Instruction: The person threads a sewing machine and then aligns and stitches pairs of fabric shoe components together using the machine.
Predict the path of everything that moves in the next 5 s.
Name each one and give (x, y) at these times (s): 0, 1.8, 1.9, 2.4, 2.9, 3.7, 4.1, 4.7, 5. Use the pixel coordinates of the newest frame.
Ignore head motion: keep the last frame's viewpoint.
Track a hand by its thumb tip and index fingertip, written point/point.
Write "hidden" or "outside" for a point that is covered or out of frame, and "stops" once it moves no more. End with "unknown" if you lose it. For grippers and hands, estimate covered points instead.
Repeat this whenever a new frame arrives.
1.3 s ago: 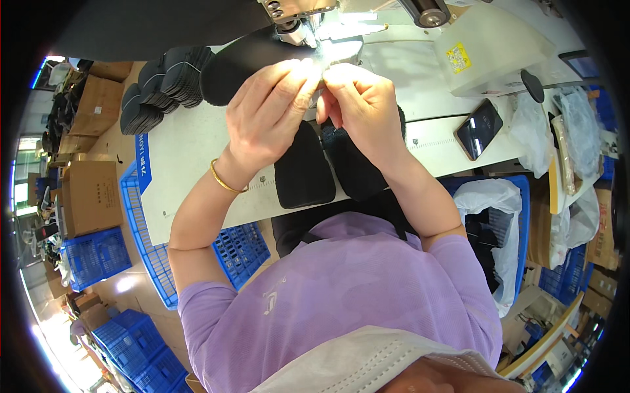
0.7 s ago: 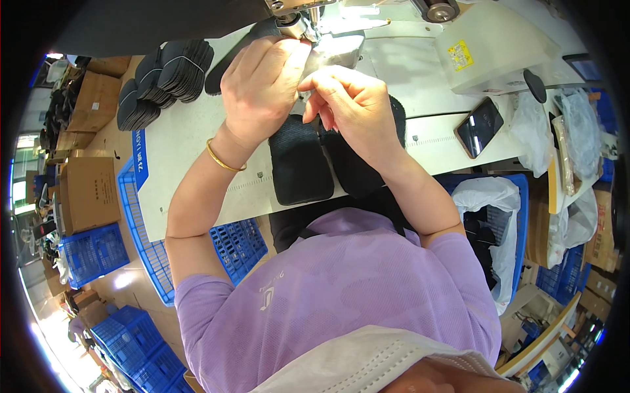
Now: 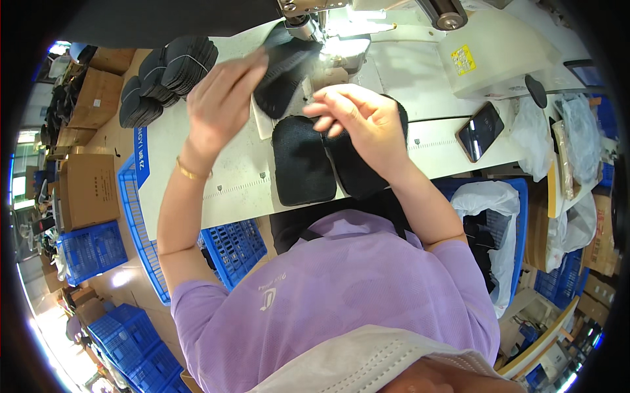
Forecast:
black layered shoe tongue: (283, 69) (257, 72) (247, 35) (257, 32) (275, 28) stops
plain black shoe tongue piece: (302, 162) (302, 162) (302, 162) (317, 155) (307, 131) (291, 74) (290, 57) (282, 41) (272, 34)
black printed shoe tongue piece: (356, 162) (360, 145) (364, 145) (404, 107) hidden hidden hidden hidden hidden
left hand: (246, 83)/(268, 59) (238, 23)/(248, 24) (245, 17)/(246, 21) (306, 143)/(295, 115) (297, 114)/(292, 94) (288, 40)/(282, 30) (276, 21)/(278, 16) (299, 90)/(314, 68) (293, 77)/(306, 55)
right hand: (327, 98)/(316, 98) (395, 132)/(414, 141) (393, 134)/(408, 138) (427, 121)/(441, 109) (347, 138)/(340, 126) (344, 93)/(334, 100) (337, 75)/(328, 86) (334, 72)/(327, 91) (331, 69)/(319, 85)

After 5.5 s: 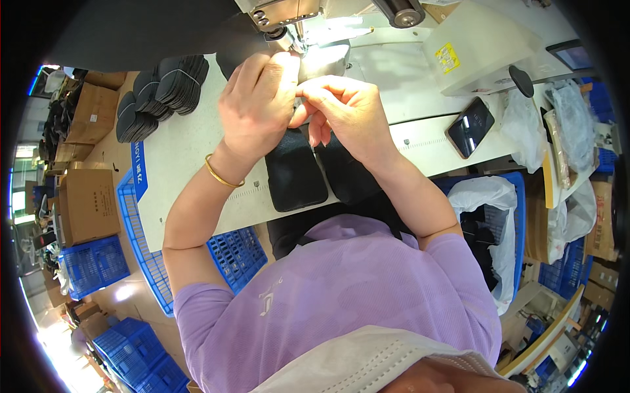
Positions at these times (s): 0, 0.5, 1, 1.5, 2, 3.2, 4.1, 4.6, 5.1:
plain black shoe tongue piece: (241, 47) (273, 71) (274, 86) (273, 89) (246, 69) (272, 77) (274, 86) (260, 57) (265, 59)
left hand: (289, 91)/(294, 61) (270, 81)/(277, 56) (285, 122)/(296, 103) (300, 132)/(307, 120) (298, 101)/(298, 81) (245, 86)/(261, 65) (293, 125)/(303, 94) (286, 96)/(300, 74) (293, 100)/(298, 69)
right hand: (306, 90)/(297, 104) (312, 94)/(300, 92) (314, 118)/(304, 122) (320, 119)/(314, 126) (320, 81)/(309, 98) (302, 100)/(295, 111) (307, 117)/(294, 115) (306, 93)/(290, 99) (308, 90)/(289, 89)

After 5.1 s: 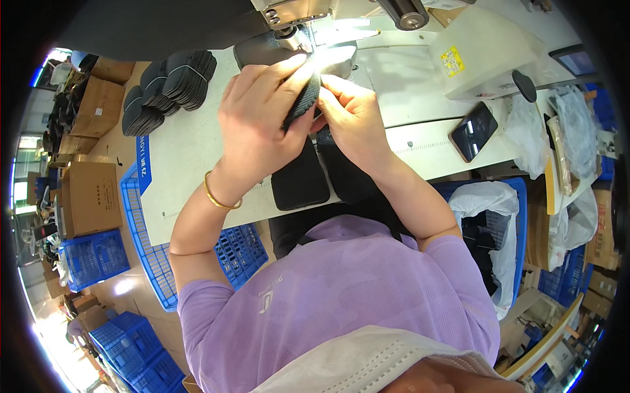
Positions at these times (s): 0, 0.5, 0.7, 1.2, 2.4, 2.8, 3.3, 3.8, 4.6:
plain black shoe tongue piece: (274, 57) (254, 49) (248, 39) hidden hidden hidden hidden hidden hidden
plain black shoe tongue piece: (300, 177) (300, 177) (300, 177) (302, 161) (287, 147) (266, 108) (280, 69) (297, 69) (313, 62)
black printed shoe tongue piece: (348, 175) (348, 175) (348, 175) (347, 152) (329, 133) hidden hidden hidden hidden
left hand: (300, 99)/(306, 68) (233, 53)/(239, 48) (244, 52)/(245, 54) (296, 158)/(278, 129) (277, 123)/(263, 106) (279, 83)/(270, 67) (281, 45)/(274, 22) (297, 96)/(289, 68) (284, 97)/(296, 73)
right hand: (315, 90)/(296, 88) (326, 113)/(312, 114) (344, 135)/(333, 131) (352, 158)/(370, 125) (338, 151)/(339, 142) (333, 125)/(323, 129) (324, 84)/(315, 91) (323, 91)/(309, 88) (298, 103)/(280, 76)

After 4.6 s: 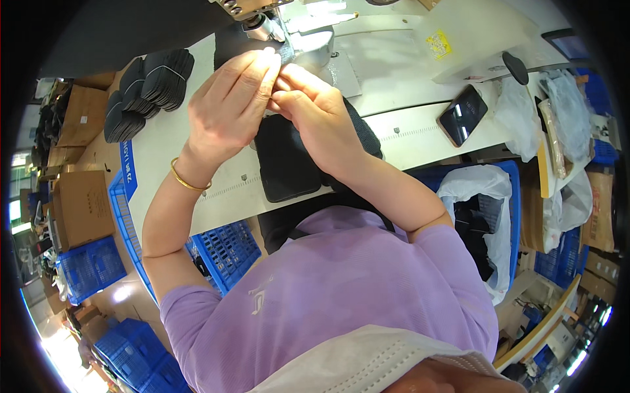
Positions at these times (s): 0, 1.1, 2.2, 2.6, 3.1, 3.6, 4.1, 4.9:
plain black shoe tongue piece: (246, 44) (249, 57) (232, 65) (200, 54) (194, 58) (237, 40) (258, 80) (249, 69)
left hand: (261, 89)/(272, 63) (261, 95)/(283, 65) (268, 100)/(283, 80) (260, 73)/(273, 57) (266, 66)/(272, 46) (275, 68)/(277, 47) (239, 83)/(259, 55) (277, 112)/(293, 76)
right hand: (275, 94)/(255, 68) (289, 94)/(269, 77) (307, 86)/(296, 100) (299, 69)/(286, 81) (294, 83)/(279, 97) (292, 90)/(280, 103) (275, 92)/(280, 98) (297, 94)/(281, 98)

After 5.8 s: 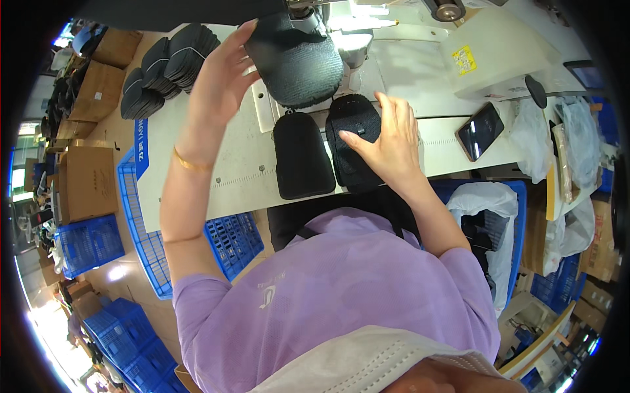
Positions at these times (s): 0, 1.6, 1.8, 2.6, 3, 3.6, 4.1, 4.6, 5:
plain black shoe tongue piece: (302, 156) (287, 118) (287, 110) (289, 54) (303, 47) (284, 35) (283, 25) (308, 65) (292, 62)
black printed shoe tongue piece: (354, 138) (342, 120) (340, 112) hidden hidden hidden hidden hidden hidden
left hand: (244, 27)/(259, 26) (277, 99)/(266, 82) (280, 89)/(268, 72) (281, 17)/(285, 4) (306, 79)/(300, 52) (300, 85)/(314, 58) (297, 67)/(312, 42) (293, 69)/(308, 53) (298, 97)/(311, 81)
right hand: (347, 132)/(376, 97) (347, 146)/(346, 135) (349, 133)/(346, 124) (337, 73)/(326, 91) (339, 76)/(322, 90) (314, 95)/(295, 70) (304, 85)/(295, 47) (313, 90)/(302, 61) (328, 106)/(316, 108)

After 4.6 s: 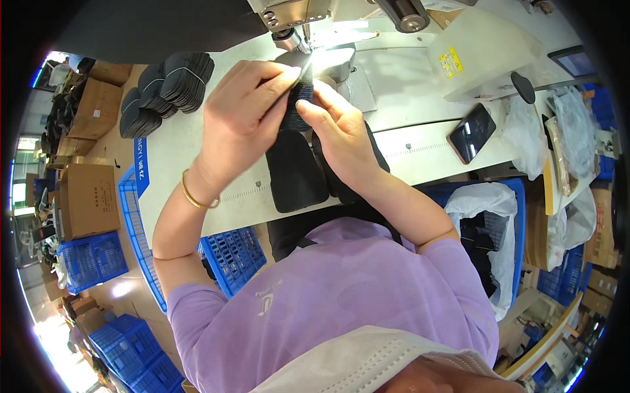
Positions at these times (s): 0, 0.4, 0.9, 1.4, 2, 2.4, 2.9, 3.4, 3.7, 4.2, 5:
plain black shoe tongue piece: (293, 84) (278, 81) (281, 90) (259, 70) (227, 60) (250, 53) (278, 96) (279, 85) (273, 61) (283, 81) hidden
left hand: (280, 88)/(292, 71) (286, 115)/(296, 99) (299, 140)/(315, 120) (289, 110)/(301, 89) (279, 78)/(290, 57) (288, 83)/(295, 57) (253, 133)/(271, 101) (294, 134)/(307, 99) (292, 108)/(306, 77) (227, 67)/(224, 49) (296, 167)/(273, 140)
right hand: (300, 107)/(288, 79) (315, 121)/(305, 124) (322, 122)/(314, 130) (328, 90)/(314, 108) (317, 95)/(302, 104) (309, 104)/(294, 113) (303, 121)/(290, 116) (317, 120)/(297, 120) (315, 106)/(295, 107) (322, 122)/(321, 102) (352, 156)/(366, 129)

